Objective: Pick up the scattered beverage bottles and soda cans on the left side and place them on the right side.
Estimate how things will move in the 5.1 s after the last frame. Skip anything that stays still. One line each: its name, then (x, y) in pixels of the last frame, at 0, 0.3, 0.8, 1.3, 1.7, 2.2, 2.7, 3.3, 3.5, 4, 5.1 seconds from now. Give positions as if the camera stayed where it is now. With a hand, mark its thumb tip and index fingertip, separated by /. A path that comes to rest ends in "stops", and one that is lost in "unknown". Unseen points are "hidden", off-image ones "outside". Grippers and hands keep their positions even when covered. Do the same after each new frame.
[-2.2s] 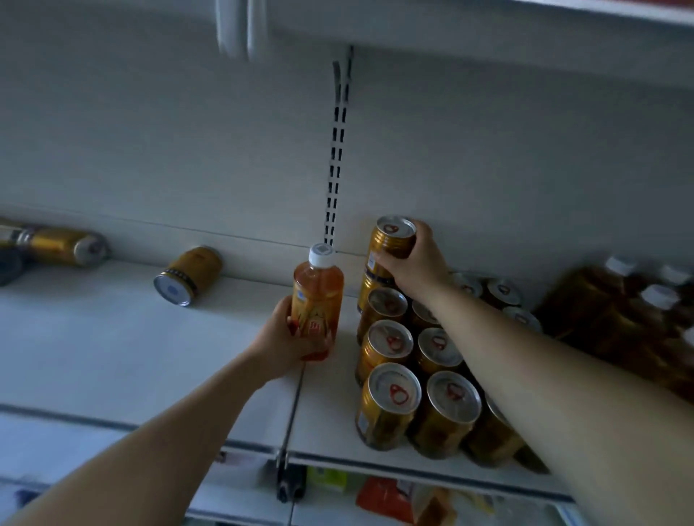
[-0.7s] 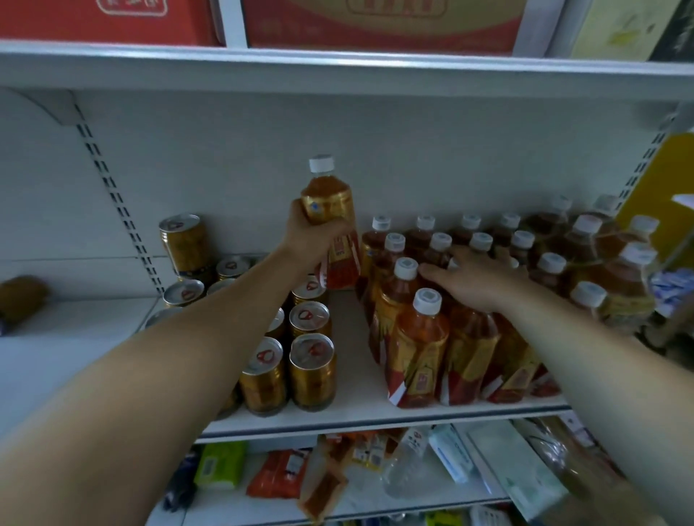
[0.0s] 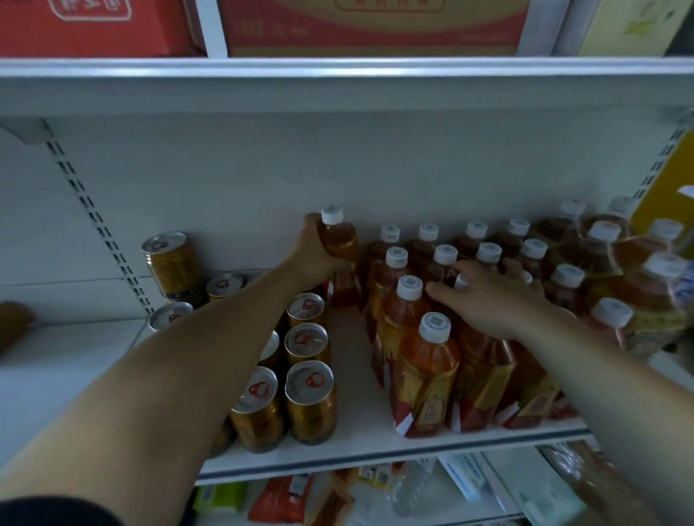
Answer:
iced tea bottle with white cap: (339, 258) (345, 271) (344, 278) (343, 262) stops
gold drink can: (11, 324) (11, 324) (11, 324) (11, 324) (11, 324) (11, 324) (11, 324) outside outside outside (86, 377)
gold drink can: hidden hidden hidden hidden outside outside outside outside outside outside (29, 339)
left hand: (351, 269)/(326, 225) (356, 277)/(342, 234) (350, 283)/(339, 245) (338, 303)/(314, 267) (209, 352)/(204, 318) outside outside outside outside outside (26, 372)/(74, 300)
right hand: (427, 283)/(450, 259) (423, 286)/(449, 257) (422, 287)/(450, 260) (408, 270)/(434, 245) (228, 270)/(269, 235) outside outside outside outside outside (47, 378)/(59, 328)

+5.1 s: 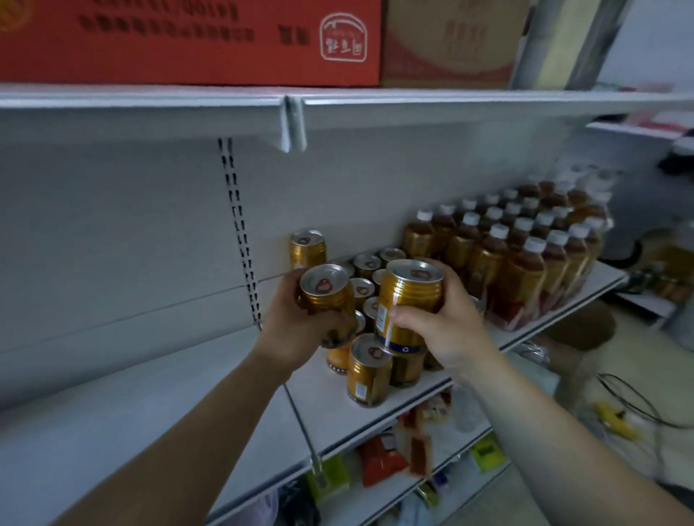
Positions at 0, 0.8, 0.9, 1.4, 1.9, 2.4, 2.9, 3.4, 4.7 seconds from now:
gold drink can: (410, 306) (386, 237) (383, 237) (371, 239) stops
gold drink can: (327, 305) (346, 236) (345, 237) (343, 246) stops
left hand: (347, 324)/(324, 277) (361, 245)/(333, 212) (358, 244)/(330, 208) (351, 255)/(326, 218) (322, 269)/(284, 229) outside outside outside unknown
right hand: (388, 313)/(409, 267) (378, 247)/(385, 222) (374, 248)/(379, 219) (367, 252)/(365, 220) (331, 224)/(327, 196) outside outside outside outside

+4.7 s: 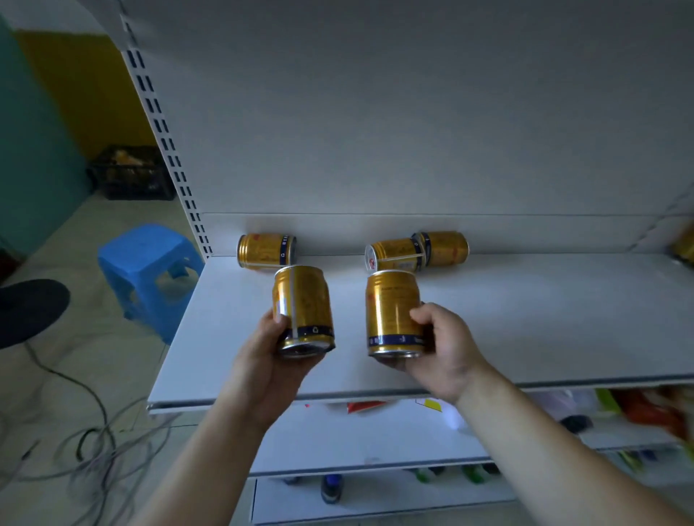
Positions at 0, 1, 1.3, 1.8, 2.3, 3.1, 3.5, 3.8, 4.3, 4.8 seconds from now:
gold drink can: (303, 311) outside outside outside outside outside stops
gold drink can: (394, 314) outside outside outside outside outside outside stops
left hand: (299, 317)/(309, 303) outside outside outside outside outside outside outside/(686, 259) (559, 366)/(502, 324) (407, 276)/(377, 232)
right hand: (396, 314)/(381, 300) outside outside outside outside outside outside outside/(682, 201) (531, 288)/(501, 249) (443, 264)/(433, 233)

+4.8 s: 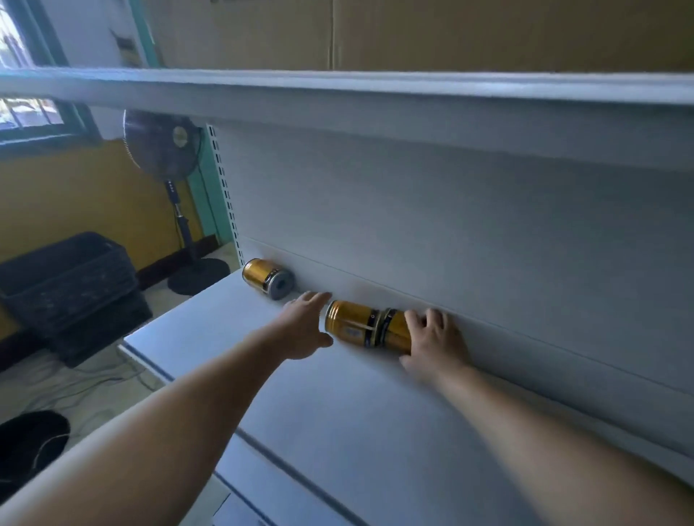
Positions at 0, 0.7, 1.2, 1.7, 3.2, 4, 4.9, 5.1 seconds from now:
gold drink can: (352, 323) (333, 341) (373, 373) hidden outside outside stops
gold drink can: (401, 332) (389, 370) (463, 473) hidden outside outside stops
left hand: (332, 339)/(330, 288) (342, 350)/(347, 296) (381, 377)/(394, 351) unknown
right hand: (403, 352)/(411, 314) (365, 362)/(414, 329) (465, 444)/(490, 443) unknown

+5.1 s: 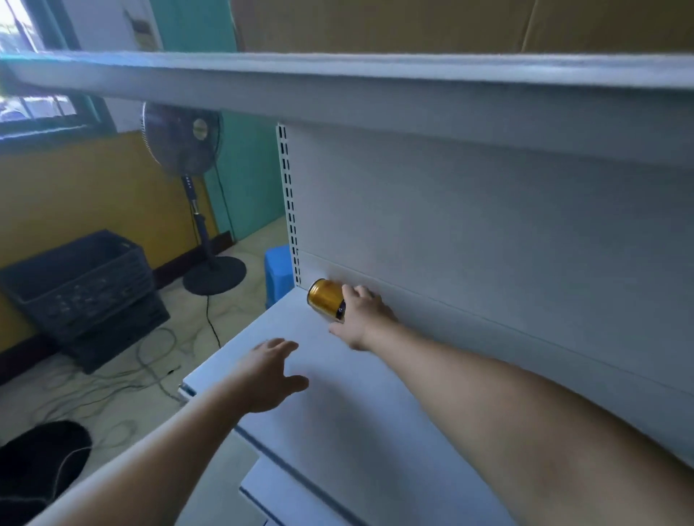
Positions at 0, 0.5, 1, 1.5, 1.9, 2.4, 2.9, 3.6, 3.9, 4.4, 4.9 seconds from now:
gold drink can: (330, 299) (375, 354) outside hidden hidden hidden hidden hidden hidden hidden hidden
left hand: (309, 375)/(298, 338) (318, 380)/(325, 356) outside unknown
right hand: (329, 323)/(347, 288) (363, 383)/(391, 351) outside unknown

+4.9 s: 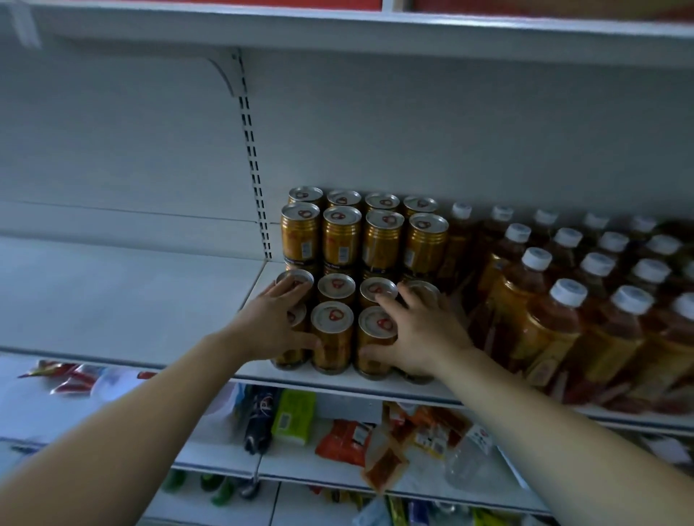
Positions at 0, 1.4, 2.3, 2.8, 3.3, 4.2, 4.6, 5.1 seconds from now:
left hand: (327, 343)/(310, 273) (468, 231)/(460, 203) (556, 246)/(523, 216) (595, 344)/(554, 264) (558, 360)/(511, 291) (562, 394)/(500, 311) (566, 371)/(506, 297) outside/(669, 230)
right hand: (358, 349)/(377, 289) (562, 230)/(552, 210) (607, 259)/(599, 231) (655, 317)/(638, 251) outside/(691, 300) outside outside/(684, 292) outside

